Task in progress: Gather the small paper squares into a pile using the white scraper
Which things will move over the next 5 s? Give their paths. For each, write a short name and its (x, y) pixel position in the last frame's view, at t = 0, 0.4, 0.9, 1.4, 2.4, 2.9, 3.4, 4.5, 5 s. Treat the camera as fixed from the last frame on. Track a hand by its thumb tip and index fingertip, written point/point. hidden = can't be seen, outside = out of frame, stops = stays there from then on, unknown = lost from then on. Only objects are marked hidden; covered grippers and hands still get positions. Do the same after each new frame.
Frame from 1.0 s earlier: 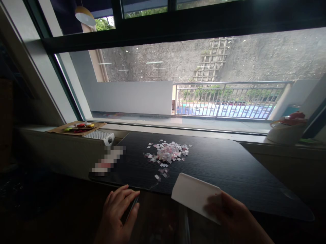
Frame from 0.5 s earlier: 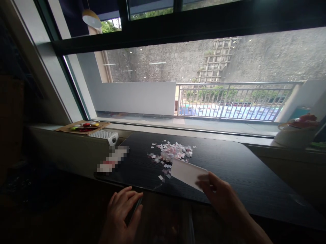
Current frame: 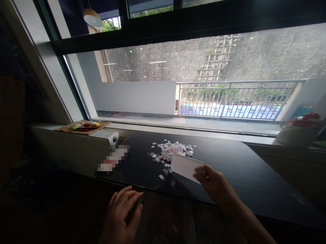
white plastic scraper: (187, 168) (193, 180) (195, 175) (177, 169) (207, 170) (201, 168) (212, 174) (225, 189) (198, 169)
small white paper square: (161, 177) (161, 177) (161, 177) (162, 177) (185, 175) (186, 175) (196, 180) (206, 200) hidden
left hand: (140, 205)/(143, 195) (140, 205)/(143, 196) (142, 201)/(146, 193) (141, 200)/(145, 193) (157, 189)/(163, 181) (180, 186)/(188, 179) (180, 182)/(186, 178) (156, 179)/(156, 167) (151, 184)/(154, 173)
right hand: (199, 175)/(197, 175) (205, 185)/(205, 187) (205, 182)/(204, 183) (187, 172)/(187, 175) (218, 176)/(218, 178) (214, 174)/(217, 177) (227, 182)/(228, 184) (242, 199)/(234, 193) (206, 175)/(205, 174)

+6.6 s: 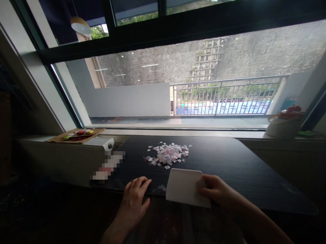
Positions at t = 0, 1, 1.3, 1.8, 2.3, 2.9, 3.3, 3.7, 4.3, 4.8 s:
white plastic scraper: (186, 187) (186, 185) (189, 173) (190, 173) (190, 173) (189, 172) (189, 173) (189, 173) (190, 173) (186, 168)
left hand: (143, 197)/(151, 181) (147, 195)/(154, 188) (154, 196)/(162, 184) (157, 196)/(163, 188) (155, 195)/(160, 198) (162, 196)/(168, 195) (162, 195)/(167, 196) (155, 206)/(164, 209) (149, 205)/(157, 202) (140, 163)/(142, 157)
right hand: (198, 190)/(193, 185) (198, 189)/(194, 185) (198, 178)/(196, 175) (198, 177)/(194, 171) (198, 177)/(194, 172) (198, 177)/(195, 172) (198, 177)/(194, 172) (198, 177)/(194, 172) (199, 177)/(196, 173) (192, 170)/(191, 170)

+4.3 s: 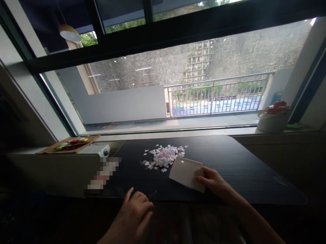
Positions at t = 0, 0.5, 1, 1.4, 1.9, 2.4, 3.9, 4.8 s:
white plastic scraper: (187, 174) (183, 169) (197, 170) (201, 172) (208, 171) (219, 176) (182, 158) (195, 166)
small white paper square: (164, 170) (166, 176) (179, 179) (186, 181) (195, 184) (201, 193) hidden hidden
left hand: (147, 210)/(155, 206) (137, 168)/(138, 162) (142, 173)/(145, 165) stops
right hand: (196, 177)/(193, 174) (189, 171)/(188, 170) (205, 175)/(205, 176) (210, 178)/(211, 179) (219, 175)/(219, 175) (231, 180)/(229, 179) (190, 162)/(188, 162) (205, 170)/(206, 171)

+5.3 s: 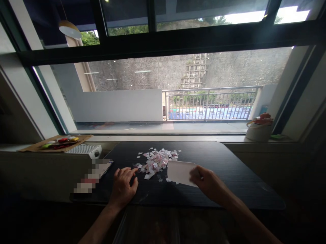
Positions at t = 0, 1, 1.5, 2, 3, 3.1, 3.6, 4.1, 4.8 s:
white plastic scraper: (182, 173) (195, 182) (197, 177) (207, 177) (203, 181) (194, 175) (178, 168) (177, 177) (171, 188)
small white paper square: (169, 180) (177, 191) (182, 189) (189, 192) hidden hidden hidden hidden hidden
left hand: (135, 177)/(138, 170) (164, 191)/(175, 185) (156, 188)/(163, 181) (141, 179)/(143, 172) stops
right hand: (194, 177)/(194, 179) (208, 186)/(210, 188) (209, 182)/(211, 185) (217, 182)/(216, 181) (213, 188)/(212, 184) (203, 181)/(203, 180) (185, 173)/(186, 172) (184, 182)/(182, 179) (181, 192)/(178, 188)

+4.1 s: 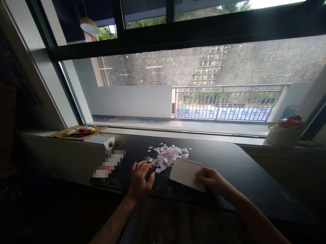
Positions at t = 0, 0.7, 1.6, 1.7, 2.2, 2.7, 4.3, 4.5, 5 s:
white plastic scraper: (187, 174) (182, 184) (176, 167) (182, 171) (194, 171) (190, 172) hidden (228, 184) (220, 180)
oblong white paper scrap: hidden hidden hidden (165, 179) (175, 182) (174, 183) (206, 193) (206, 193) (205, 201)
right hand: (196, 180)/(193, 176) (192, 189)/(188, 185) (186, 171)/(187, 173) (190, 174)/(191, 175) (201, 178)/(201, 179) (202, 177)/(203, 180) unknown

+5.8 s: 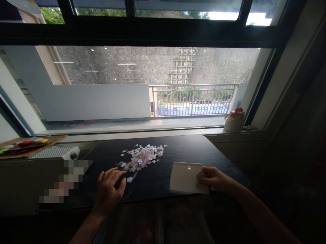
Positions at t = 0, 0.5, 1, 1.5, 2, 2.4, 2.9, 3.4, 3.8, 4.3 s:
white plastic scraper: (188, 178) (152, 168) (152, 173) (162, 166) (186, 169) (187, 164) (188, 177) (167, 168) (159, 164) (154, 162)
small white paper square: (129, 180) (129, 180) (137, 187) (149, 182) (170, 183) (174, 181) (175, 192) hidden hidden hidden
left hand: (125, 178)/(127, 173) (121, 176)/(125, 172) (121, 176)/(125, 172) (132, 178)/(133, 176) (122, 176)/(124, 171) (116, 178)/(117, 174) (116, 179)/(117, 174) (116, 178)/(119, 174) stops
right hand: (199, 183)/(197, 179) (160, 171)/(161, 171) (164, 173)/(163, 174) (169, 169)/(169, 168) (196, 173)/(197, 173) (196, 168)/(196, 166) (199, 180)/(196, 178) (174, 172)/(174, 170) (165, 169)/(166, 168) (162, 166)/(162, 167)

